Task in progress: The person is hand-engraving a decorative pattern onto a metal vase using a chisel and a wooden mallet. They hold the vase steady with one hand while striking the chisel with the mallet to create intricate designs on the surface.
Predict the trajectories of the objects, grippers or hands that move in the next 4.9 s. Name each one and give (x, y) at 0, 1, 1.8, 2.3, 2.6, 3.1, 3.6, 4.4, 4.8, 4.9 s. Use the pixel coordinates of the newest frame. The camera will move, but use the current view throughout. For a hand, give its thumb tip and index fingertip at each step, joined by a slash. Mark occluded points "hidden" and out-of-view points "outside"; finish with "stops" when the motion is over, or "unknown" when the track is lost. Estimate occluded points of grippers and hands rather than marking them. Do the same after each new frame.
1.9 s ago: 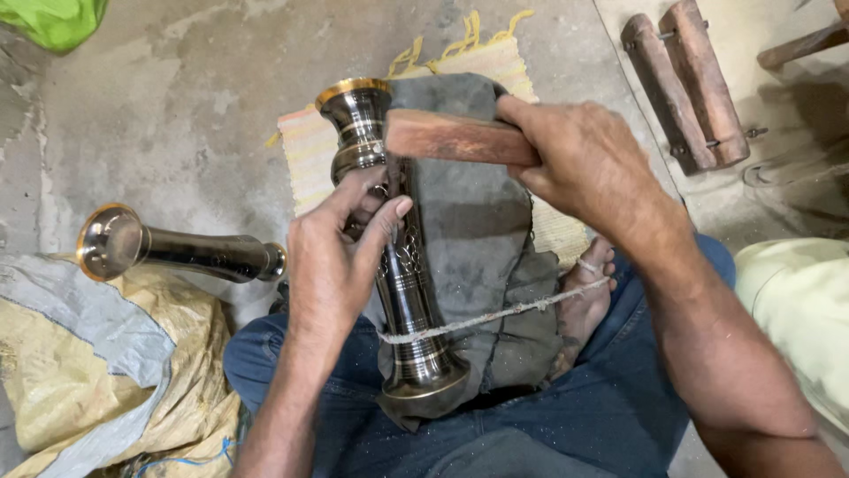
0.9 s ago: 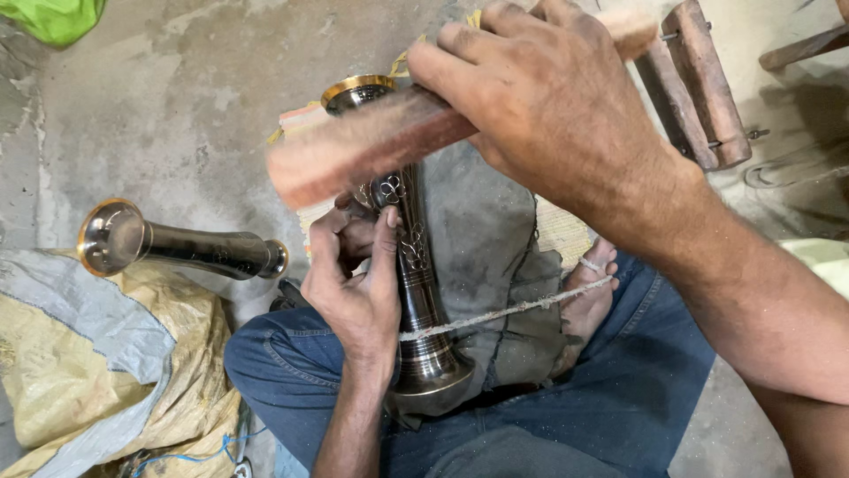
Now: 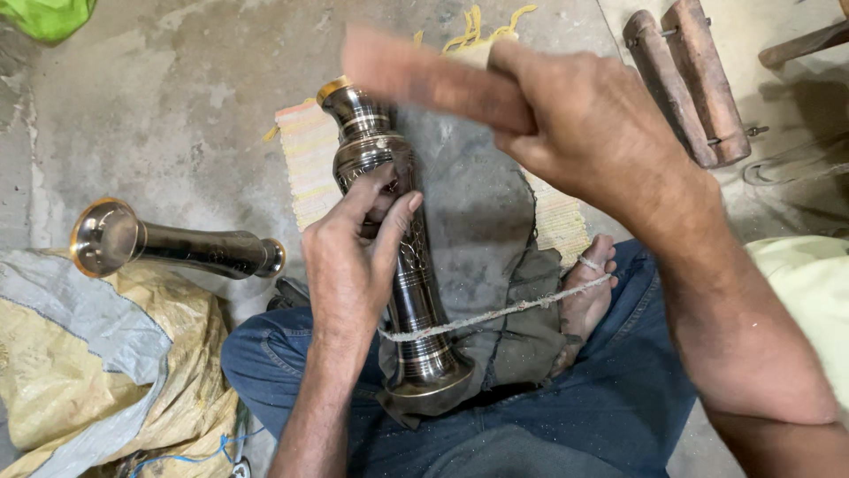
wooden mallet stick: (484, 96) (415, 396) (509, 178) (392, 81) (386, 84) (317, 92) (351, 83) (518, 145) (555, 212) (541, 209)
small metal chisel: (402, 183) (353, 203) (371, 233) (342, 205) (334, 218) (322, 223) (334, 203) (381, 194) (414, 232) (404, 227)
dark engraved metal vase with gold rim: (401, 248) (382, 252) (397, 254) stops
left hand: (414, 204)/(393, 174) (357, 224)/(356, 186) (375, 252)/(386, 216) (355, 220)/(343, 190) (343, 222)/(341, 208) (333, 227)/(323, 217) (345, 216)/(335, 195) (381, 222)/(381, 177) (394, 251)/(414, 214) (393, 247)/(409, 211)
right hand: (507, 130)/(502, 90) (407, 433)/(394, 407) (522, 168)/(516, 145) (427, 111)/(407, 73) (387, 92)/(341, 63) (319, 97)/(283, 72) (378, 95)/(348, 59) (510, 175)/(513, 126) (537, 182)/(557, 172) (552, 190)/(556, 176)

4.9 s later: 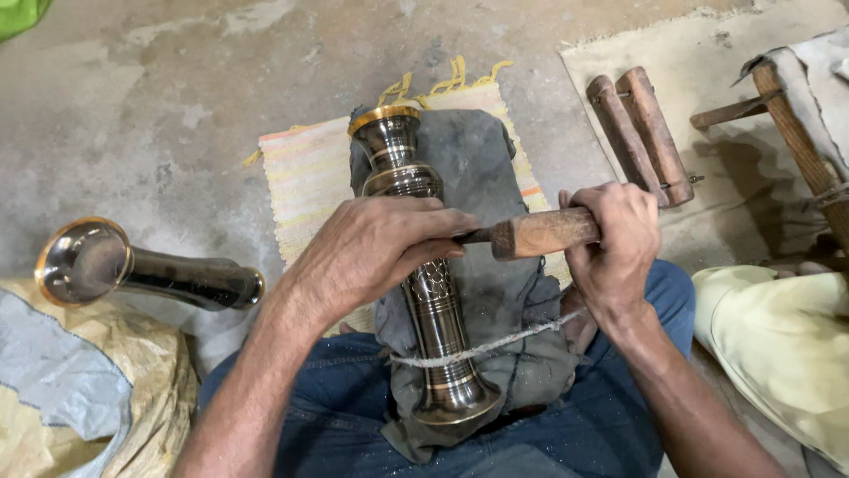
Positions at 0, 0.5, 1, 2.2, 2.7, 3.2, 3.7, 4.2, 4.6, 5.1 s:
wooden mallet stick: (568, 228) (537, 144) (484, 109) (551, 182) (573, 214) (548, 175) (513, 98) (523, 113) (552, 141) (559, 194)
small metal chisel: (464, 238) (420, 200) (377, 217) (454, 205) (489, 218) (459, 194) (399, 195) (416, 198) (456, 178) (491, 190)
left hand: (453, 257)/(467, 223) (430, 223)/(417, 184) (399, 223)/(379, 211) (459, 225)/(450, 180) (474, 240)/(491, 206) (459, 217)/(455, 171) (419, 205)/(391, 177) (434, 209)/(407, 181) (461, 208)/(445, 163) (488, 218)/(491, 174)
right hand: (575, 212)/(586, 200) (538, 169)/(548, 146) (491, 123)/(466, 87) (560, 192)/(569, 170) (557, 218)/(581, 196) (559, 188)/(572, 167) (528, 128)/(527, 86) (520, 122)/(525, 89) (549, 169)/(563, 147) (544, 209)/(558, 182)

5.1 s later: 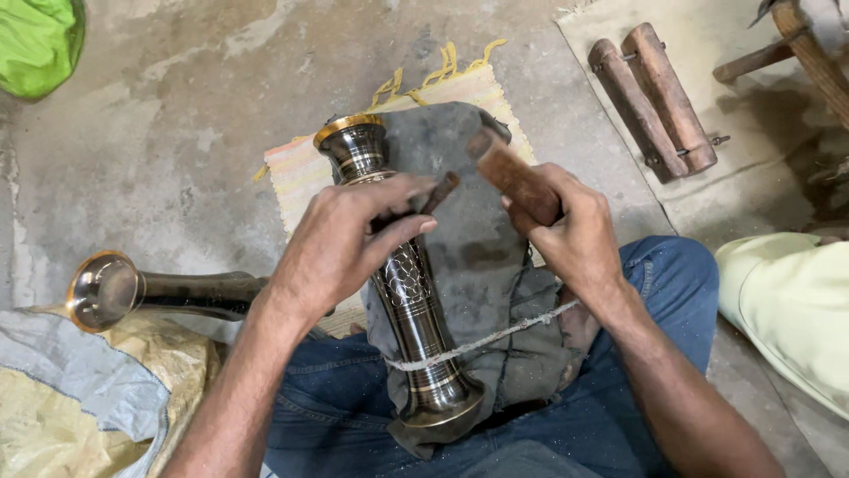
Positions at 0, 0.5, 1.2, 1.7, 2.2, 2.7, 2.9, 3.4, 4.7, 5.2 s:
wooden mallet stick: (528, 190) (568, 210) (501, 159) (480, 129) (503, 129) (553, 200) (560, 250) (499, 428) (538, 268) (584, 207)
small metal chisel: (432, 202) (455, 222) (402, 196) (379, 204) (410, 191) (445, 215) (410, 208) (313, 337) (354, 230) (304, 274)
left hand: (430, 231)/(433, 185) (440, 245)/(452, 211) (409, 223)/(392, 179) (395, 224)/(368, 198) (416, 220)/(400, 184) (444, 235)/(447, 200) (415, 232)/(416, 192) (320, 337)/(314, 328) (370, 235)/(342, 205) (309, 272)/(297, 266)
right hand: (514, 207)/(526, 177) (547, 222)/(550, 209) (508, 177)/(509, 147) (489, 139)/(499, 109) (503, 161)/(508, 143) (527, 221)/(543, 184) (547, 264)/(559, 236) (521, 411)/(505, 384) (526, 302)/(532, 247) (566, 191)/(560, 197)

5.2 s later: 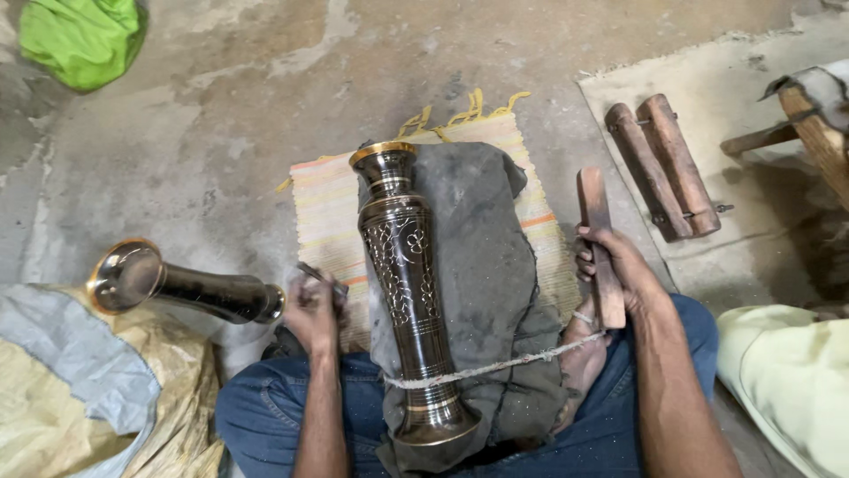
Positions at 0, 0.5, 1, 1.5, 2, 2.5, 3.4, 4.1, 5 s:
wooden mallet stick: (601, 248) (591, 252) (586, 254) (584, 250) (587, 253) (584, 239) (593, 242) (589, 245) (597, 243)
small metal chisel: (322, 279) (368, 289) (368, 291) (372, 288) (373, 290) (367, 282) hidden hidden (346, 269)
left hand: (327, 277)/(316, 271) (381, 291)/(377, 276) (382, 290)/(378, 279) (386, 285)/(385, 277) (388, 288)/(386, 279) (382, 279)/(380, 271) (367, 286)/(369, 273) (367, 288)/(367, 276) (349, 270)/(345, 262)
right hand: (585, 230)/(578, 236) (577, 231)/(579, 246) (572, 231)/(562, 243) (572, 228)/(556, 243) (575, 230)/(565, 248) (571, 219)/(567, 234) (582, 221)/(573, 231) (579, 224)/(571, 234) (586, 221)/(576, 227)

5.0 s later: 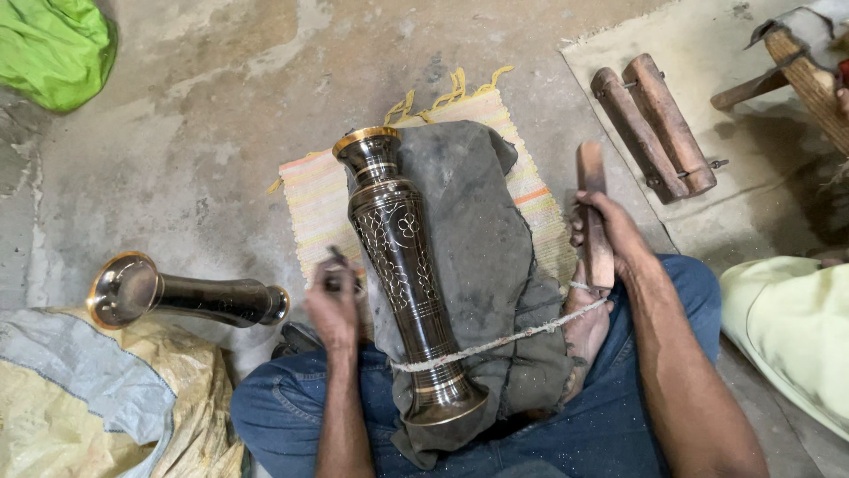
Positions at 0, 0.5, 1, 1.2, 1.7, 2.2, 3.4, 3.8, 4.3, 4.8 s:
wooden mallet stick: (596, 216) (548, 231) (571, 226) (577, 224) (584, 232) (582, 234) (425, 161) (488, 143) (459, 139) (511, 168)
small metal chisel: (344, 268) (305, 281) (348, 285) (353, 287) (354, 285) (332, 280) (369, 254) (381, 257) (396, 225) (417, 225)
left hand: (347, 269)/(342, 261) (314, 276)/(298, 270) (358, 290)/(346, 284) (362, 289)/(351, 284) (363, 295)/(351, 284) (342, 282)/(329, 276) (387, 256)/(358, 253) (397, 250)/(370, 243) (410, 242)/(385, 229) (437, 238)/(415, 212)
right hand: (583, 194)/(573, 202) (537, 260)/(549, 231) (557, 250)/(561, 226) (563, 249)/(567, 228) (568, 256)/(576, 233) (561, 262)/(579, 238) (456, 166)/(419, 114) (468, 136)/(450, 119) (489, 155)/(483, 121) (521, 174)/(513, 150)

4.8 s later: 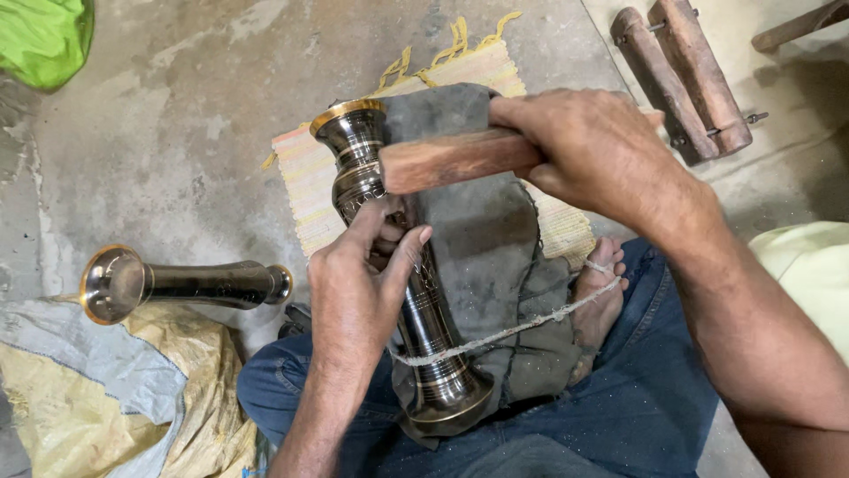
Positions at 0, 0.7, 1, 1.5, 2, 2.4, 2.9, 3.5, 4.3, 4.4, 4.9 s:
wooden mallet stick: (504, 150) (516, 148) (526, 191) (588, 212) (572, 277) (597, 243) (555, 259) (532, 212) (498, 163) (485, 130) (441, 119)
small metal chisel: (402, 219) (418, 202) (434, 212) (462, 218) (474, 260) (452, 220) (460, 240) (439, 226) (399, 216) (395, 211) (366, 243)
left hand: (424, 232)/(400, 205) (428, 231)/(409, 193) (440, 232)/(428, 190) (463, 249)/(464, 213) (456, 280)/(478, 246) (447, 249)/(451, 204) (448, 261)/(463, 228) (439, 249)/(446, 205) (405, 237)/(390, 195) (401, 238)/(380, 199) (378, 247)/(347, 219)
right hand: (516, 156)/(505, 130) (527, 178)/(526, 154) (537, 219)/(535, 196) (558, 252)/(579, 222) (570, 302)/(587, 263) (571, 270)/(592, 249) (556, 272)/(568, 250) (554, 241)/(556, 211) (519, 178)/(515, 153) (499, 159)/(512, 137) (442, 133)/(415, 114)

